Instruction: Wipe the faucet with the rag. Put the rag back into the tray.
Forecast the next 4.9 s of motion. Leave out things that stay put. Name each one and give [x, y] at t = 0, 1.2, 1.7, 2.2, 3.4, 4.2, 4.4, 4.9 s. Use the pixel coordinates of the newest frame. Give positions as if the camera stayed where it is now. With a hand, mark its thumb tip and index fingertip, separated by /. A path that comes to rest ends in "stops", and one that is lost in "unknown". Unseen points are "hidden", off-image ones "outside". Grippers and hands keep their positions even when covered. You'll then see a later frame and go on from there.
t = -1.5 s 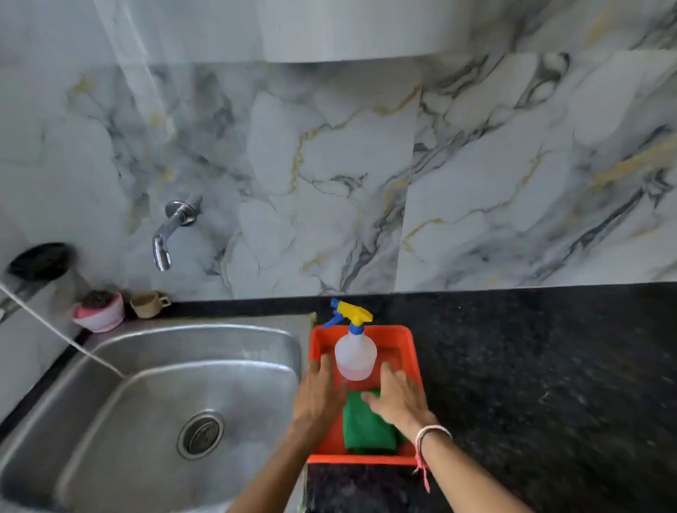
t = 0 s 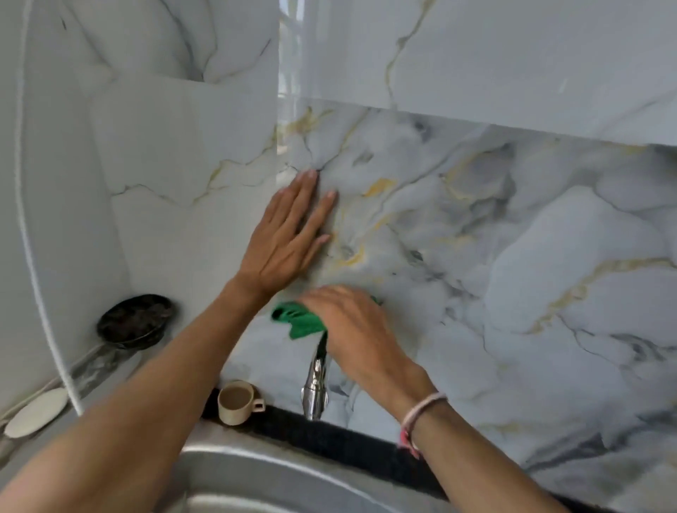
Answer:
green cleaning rag: [300, 318] [344, 366] [305, 325] [311, 371] [363, 422] [311, 388] [309, 447] outside
left hand: [322, 227]/[321, 184] [314, 231]/[320, 188] [315, 230]/[321, 188] [314, 228]/[320, 186] [312, 228]/[319, 187] [313, 232]/[317, 190] [298, 303]/[293, 265] outside
right hand: [332, 325]/[302, 306] [347, 357]/[336, 340] [319, 291]/[330, 301] [290, 381]/[295, 344] [387, 372]/[352, 378] [315, 388]/[297, 350] [308, 486]/[284, 417] outside

